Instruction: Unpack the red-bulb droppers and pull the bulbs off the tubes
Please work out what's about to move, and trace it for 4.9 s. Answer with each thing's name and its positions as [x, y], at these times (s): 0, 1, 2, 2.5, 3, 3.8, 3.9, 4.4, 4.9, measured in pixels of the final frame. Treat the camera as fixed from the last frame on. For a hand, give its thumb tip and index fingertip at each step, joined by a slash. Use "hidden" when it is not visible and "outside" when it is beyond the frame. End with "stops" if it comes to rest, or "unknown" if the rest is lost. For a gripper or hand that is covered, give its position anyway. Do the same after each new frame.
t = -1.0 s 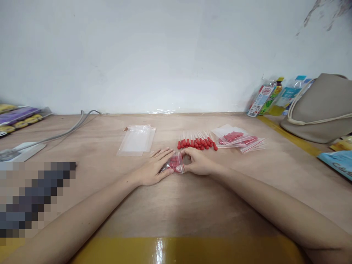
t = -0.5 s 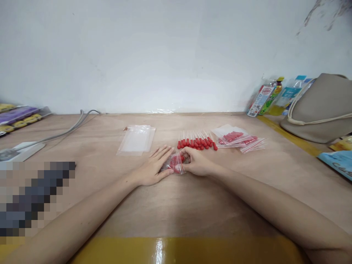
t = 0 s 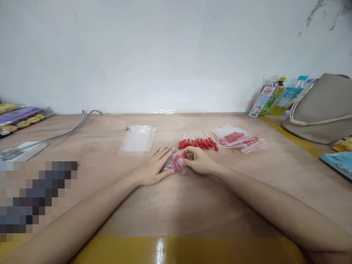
bunch of red-bulb droppers: [179, 158] [212, 122] hidden hidden hidden hidden hidden hidden hidden
red-bulb dropper: hidden [195, 171] [195, 171] [210, 146] hidden hidden hidden hidden hidden
red-bulb dropper: hidden [175, 167] [175, 167] [175, 167] [175, 167] [175, 167] [175, 167] [177, 169] [204, 130]
right hand: [178, 161]/[180, 157] [216, 119]/[217, 117] [198, 158]/[201, 154] [211, 151]/[212, 152] [186, 136]/[186, 137] [190, 162]/[186, 164] [190, 162]/[186, 163] [179, 174]/[179, 170] [208, 128]/[210, 129]

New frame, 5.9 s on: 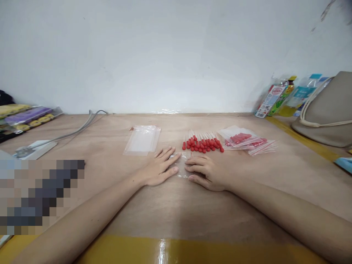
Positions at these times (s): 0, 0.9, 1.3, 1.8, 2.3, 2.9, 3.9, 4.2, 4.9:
clear zip bag: [179, 166] [154, 140] [141, 140] [136, 142] stops
clear zip bag: [237, 136] [237, 136] [235, 136] [220, 124] [182, 175] [182, 175] [182, 175] [177, 171] [170, 185]
bunch of red-bulb droppers: hidden hidden hidden [225, 126] [186, 171] [186, 169] [185, 168] [180, 167] [175, 175]
left hand: [177, 170]/[180, 154] [149, 138]/[146, 132] [132, 141]/[134, 140] [171, 152]/[172, 144] [170, 149]/[172, 147] [174, 164]/[177, 158] [183, 170]/[189, 157] [183, 175]/[190, 156] [182, 164]/[186, 166]
right hand: [190, 179]/[184, 173] [226, 133]/[226, 133] [232, 140]/[237, 140] [225, 131]/[224, 124] [189, 173]/[184, 167] [178, 148]/[182, 149] [195, 162]/[202, 166] [192, 169]/[195, 164] [190, 170]/[186, 171]

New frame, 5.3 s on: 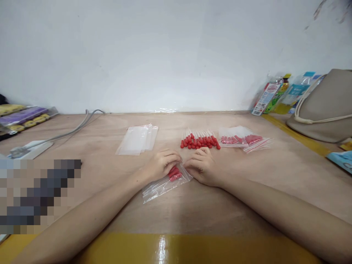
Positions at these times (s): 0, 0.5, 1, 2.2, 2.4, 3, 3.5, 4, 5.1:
clear zip bag: [167, 182] [166, 183] [166, 180] [170, 173] [170, 173] [170, 173] [169, 174] [168, 175] [167, 169]
bunch of red-bulb droppers: [172, 172] [172, 173] [171, 170] [175, 167] [175, 167] [175, 168] [175, 169] [176, 169] [200, 138]
left hand: [177, 161]/[182, 163] [180, 165]/[182, 168] [174, 161]/[180, 166] [182, 186]/[180, 145] [181, 186]/[180, 146] unknown
right hand: [188, 167]/[186, 169] [187, 166]/[186, 170] [188, 164]/[188, 169] [181, 173]/[180, 161] [181, 173]/[178, 162] [182, 169]/[179, 162] [179, 173]/[181, 167] [179, 174]/[180, 167] [205, 140]/[207, 131]

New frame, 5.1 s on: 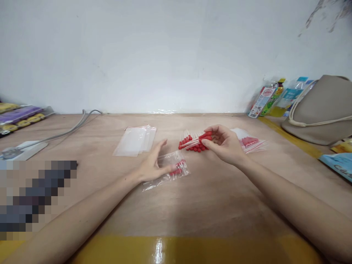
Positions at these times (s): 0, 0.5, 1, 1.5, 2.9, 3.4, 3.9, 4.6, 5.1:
bunch of red-bulb droppers: [198, 140] [179, 149] [174, 140] [174, 142] hidden [174, 143] stops
small bunch of red-bulb droppers: [175, 171] [175, 171] [175, 171] [175, 171] [175, 171] [178, 162] [177, 169] [179, 169] [186, 164]
left hand: [174, 168]/[168, 141] [183, 147]/[184, 151] [178, 139]/[177, 139] [183, 141]/[176, 140] [181, 136]/[176, 142] [176, 168]/[178, 158] [175, 180]/[180, 160] stops
right hand: [203, 142]/[205, 133] [187, 165]/[175, 162] [183, 180]/[180, 175] [183, 179]/[180, 175] [183, 178]/[181, 176] [190, 159]/[190, 160] [186, 164]/[186, 163] [183, 172]/[184, 167] [189, 169]/[190, 160]

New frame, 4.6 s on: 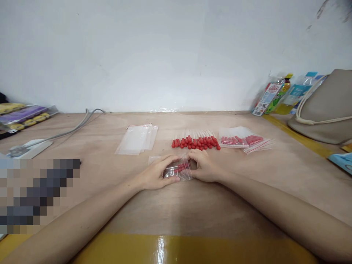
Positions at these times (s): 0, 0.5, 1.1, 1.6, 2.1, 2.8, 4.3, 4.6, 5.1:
clear zip bag: [172, 169] [170, 167] [169, 169] [166, 176] [163, 172] [163, 172] [136, 141] [135, 140] [129, 143]
clear zip bag of droppers: [233, 137] [233, 137] [233, 137] [233, 137] [233, 137] [233, 137] [234, 137] [227, 119] [184, 174]
small bunch of red-bulb droppers: [180, 168] [188, 163] [208, 134] [178, 154] [177, 135] [170, 142] stops
left hand: [179, 179]/[183, 158] [178, 180]/[182, 158] [177, 180]/[184, 166] [181, 151]/[182, 151] [185, 133]/[181, 132] [175, 136]/[171, 136] [130, 138]/[126, 134] [132, 134]/[125, 129] [187, 191]/[188, 168]
right hand: [185, 171]/[186, 166] [191, 168]/[192, 159] [215, 126]/[214, 122] [188, 174]/[176, 171] [186, 175]/[179, 169] [186, 175]/[181, 172] [238, 133]/[243, 136] [232, 117]/[234, 119] [186, 164]/[195, 169]

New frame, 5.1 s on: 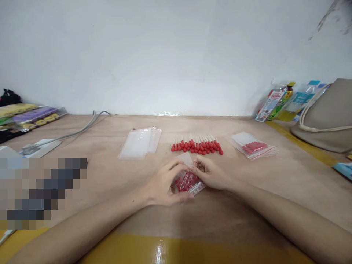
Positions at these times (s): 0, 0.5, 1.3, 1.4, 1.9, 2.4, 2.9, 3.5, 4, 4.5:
clear zip bag of droppers: [188, 177] [189, 183] [190, 170] [190, 171] [189, 169] [193, 178] [193, 179] [194, 177] [195, 176] [191, 172]
left hand: [190, 194]/[191, 171] [174, 177]/[185, 177] [180, 172]/[178, 159] [180, 172]/[177, 159] [182, 166]/[178, 172] [187, 174]/[181, 176] [188, 177]/[180, 176] [183, 169]/[184, 170] [179, 168]/[180, 174] [175, 166]/[173, 168]
right hand: [189, 167]/[197, 173] [194, 190]/[185, 172] [190, 179]/[192, 164] [190, 179]/[194, 164] [189, 173]/[193, 158] [187, 166]/[180, 169] [187, 168]/[185, 172] [189, 167]/[183, 168] [188, 169]/[187, 172] [193, 171]/[188, 169]

